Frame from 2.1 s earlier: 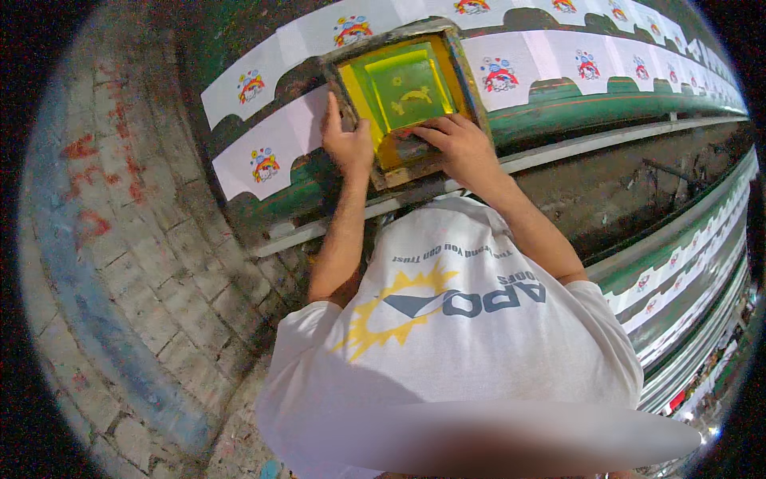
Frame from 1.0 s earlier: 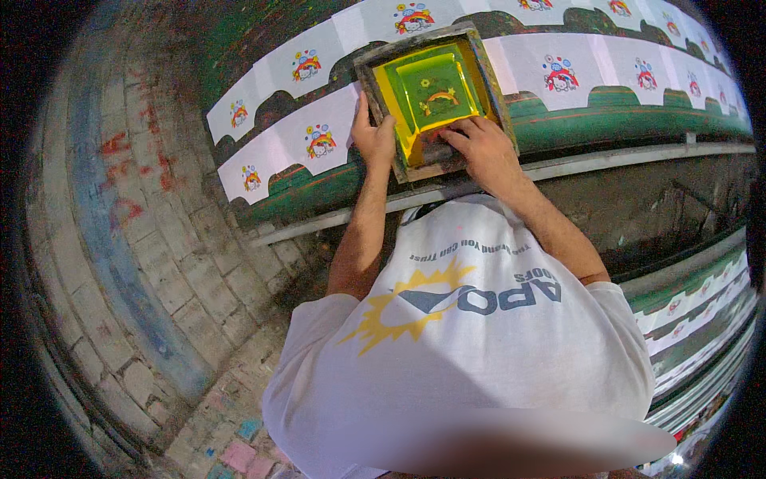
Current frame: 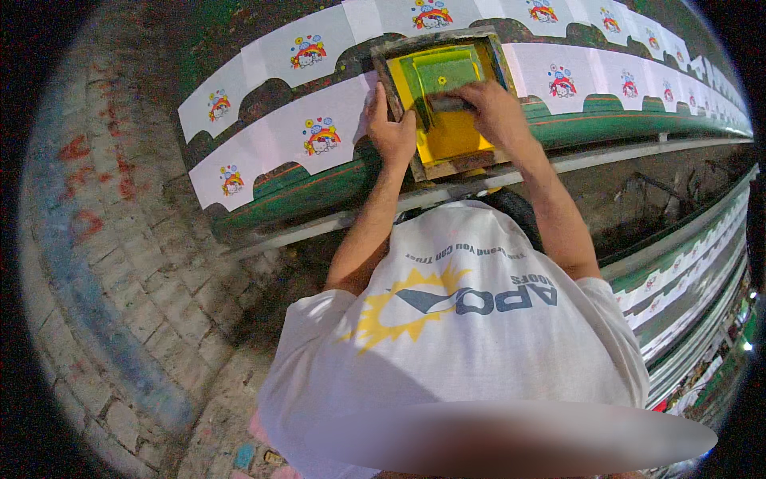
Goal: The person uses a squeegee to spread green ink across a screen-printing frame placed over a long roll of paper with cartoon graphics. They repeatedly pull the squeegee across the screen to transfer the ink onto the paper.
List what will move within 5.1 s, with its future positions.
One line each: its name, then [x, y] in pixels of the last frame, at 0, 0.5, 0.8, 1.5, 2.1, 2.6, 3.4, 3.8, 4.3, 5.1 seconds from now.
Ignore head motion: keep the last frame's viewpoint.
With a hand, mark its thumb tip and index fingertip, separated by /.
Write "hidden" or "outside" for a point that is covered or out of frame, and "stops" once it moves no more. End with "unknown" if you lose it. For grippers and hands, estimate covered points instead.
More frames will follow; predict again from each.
wooden screen-printing frame: [446, 102] [457, 97] [525, 85] [546, 85] [535, 85] [546, 89] [592, 83] [618, 86] [616, 87] [610, 87]
small wooden squeegee: [450, 102] [466, 134] [533, 120] [552, 117] [541, 67] [547, 72] [601, 116] [625, 115] [624, 112] [613, 61]
left hand: [409, 113]/[378, 84] [411, 111]/[380, 78] [482, 96]/[458, 61] [502, 89]/[477, 58] [503, 89]/[478, 59] [514, 91]/[489, 59] [560, 88]/[542, 55] [589, 86]/[575, 53] stops
right hand: [475, 111]/[455, 90] [492, 148]/[471, 123] [552, 138]/[540, 114] [568, 133]/[560, 108] [559, 76]/[548, 57] [565, 83]/[551, 65] [614, 134]/[607, 108] [632, 132]/[630, 109] [632, 129]/[628, 106] [621, 69]/[615, 55]

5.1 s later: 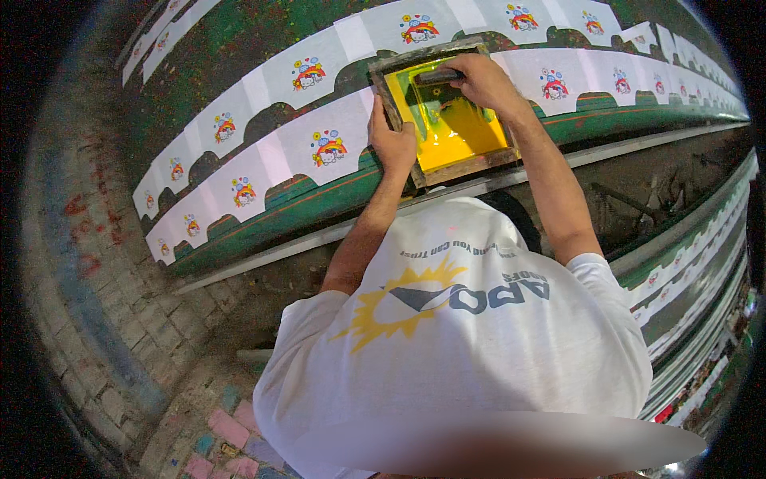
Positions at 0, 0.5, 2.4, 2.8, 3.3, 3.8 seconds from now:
wooden screen-printing frame: [445, 110] [444, 113] [536, 95] [542, 93] [546, 90] [605, 84]
small wooden squeegee: [439, 77] [456, 131] [542, 81] [535, 64] [555, 119] [610, 112]
left hand: [406, 122]/[377, 96] [408, 124]/[380, 98] [504, 100]/[483, 69] [511, 98]/[487, 68] [510, 97]/[486, 66] [578, 87]/[566, 56]
right hand: [455, 81]/[442, 67] [484, 143]/[458, 121] [560, 90]/[546, 71] [549, 71]/[537, 55] [574, 131]/[558, 110] [622, 123]/[613, 105]

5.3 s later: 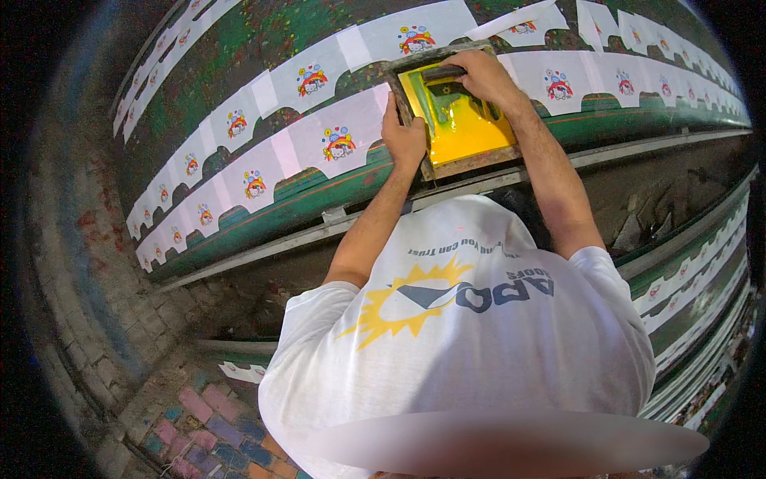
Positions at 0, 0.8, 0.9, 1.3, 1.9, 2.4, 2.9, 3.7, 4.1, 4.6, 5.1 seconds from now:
wooden screen-printing frame: [455, 110] [454, 111] [464, 106] [547, 90] [547, 91] [540, 91] [546, 93] [550, 92] [602, 85] [615, 88] [611, 89]
small wooden squeegee: [444, 73] [464, 137] [474, 136] [557, 121] [555, 116] [554, 111] [539, 58] [560, 118] [611, 116] [621, 111] [617, 92]
left hand: [417, 118]/[390, 93] [416, 119]/[390, 94] [424, 117]/[398, 90] [512, 95]/[491, 66] [507, 95]/[485, 66] [507, 97]/[485, 69] [514, 96]/[489, 69] [516, 96]/[492, 68] [577, 89]/[563, 60] [591, 86]/[573, 60] [591, 90]/[572, 63]
right hand: [458, 77]/[445, 65] [489, 146]/[466, 128] [498, 145]/[477, 126] [574, 133]/[559, 112] [571, 127]/[556, 108] [572, 121]/[557, 104] [552, 65]/[540, 52] [579, 129]/[562, 110] [624, 127]/[613, 108] [631, 125]/[623, 104] [628, 104]/[619, 86]

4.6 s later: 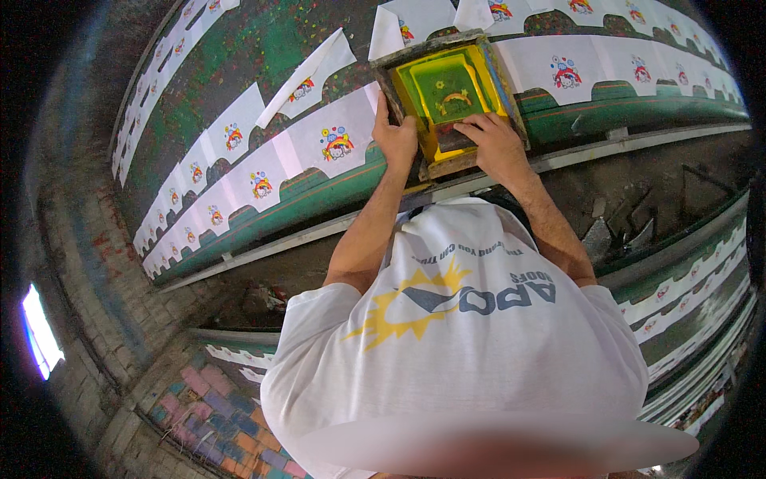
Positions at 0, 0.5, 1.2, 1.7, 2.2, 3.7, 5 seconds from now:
wooden screen-printing frame: [449, 104] [451, 104] [454, 102] [451, 104] [533, 79] [556, 84] [607, 74]
small wooden squeegee: [457, 135] [452, 109] [466, 103] [467, 135] [548, 114] [552, 57] [617, 99]
left hand: [409, 115]/[380, 90] [412, 118]/[383, 93] [425, 114]/[394, 89] [415, 113]/[387, 91] [495, 88]/[470, 58] [519, 88]/[495, 55] [577, 80]/[561, 48]
right hand: [481, 148]/[460, 125] [476, 120]/[454, 100] [486, 106]/[466, 92] [490, 146]/[467, 125] [568, 128]/[550, 104] [566, 61]/[551, 47] [633, 112]/[619, 91]

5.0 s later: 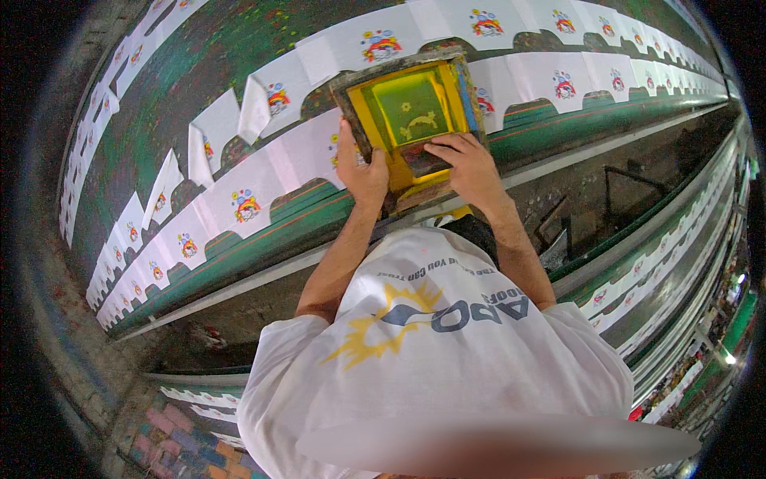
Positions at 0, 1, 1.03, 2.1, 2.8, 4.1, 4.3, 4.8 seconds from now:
wooden screen-printing frame: [412, 129] [462, 112] [462, 111] [465, 112] [497, 100] [546, 90] stops
small wooden squeegee: [427, 156] [480, 144] [480, 144] [473, 115] [513, 133] [560, 118] [556, 106] [536, 55]
left hand: [373, 148]/[343, 120] [421, 126]/[394, 96] [422, 125]/[395, 95] [429, 123]/[404, 95] [461, 117]/[439, 86] [512, 95]/[491, 67] [509, 94]/[492, 67] [513, 86]/[497, 66]
right hand: [453, 164]/[429, 146] [497, 151]/[480, 133] [499, 151]/[481, 134] [492, 120]/[473, 105] [531, 144]/[515, 125] [572, 127]/[562, 110] [565, 114]/[558, 98] [546, 60]/[537, 48]

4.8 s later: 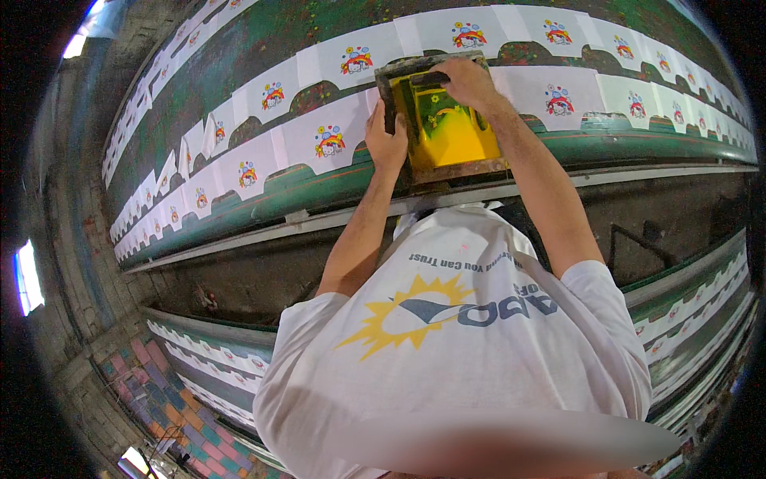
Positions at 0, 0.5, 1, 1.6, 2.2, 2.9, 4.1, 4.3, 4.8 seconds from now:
wooden screen-printing frame: [444, 116] [432, 124] [432, 124] [432, 124] [444, 121] [484, 112] [545, 111] stops
small wooden squeegee: [431, 80] [447, 140] [449, 137] [448, 139] [451, 145] [491, 140] [555, 139] [552, 137] [540, 90]
left hand: [399, 118]/[380, 99] [345, 91]/[330, 73] [362, 358]/[393, 291] [336, 149]/[352, 94] [412, 123]/[382, 99] [440, 120]/[418, 92] [500, 114]/[480, 86] [503, 114]/[482, 81] [507, 111]/[487, 77]
right hand: [444, 85]/[433, 72] [467, 147]/[449, 132] [466, 144]/[450, 129] [471, 149]/[450, 131] [476, 154]/[451, 136] [512, 154]/[493, 133] [567, 153]/[557, 132] [564, 151]/[556, 128] [554, 95]/[543, 79]

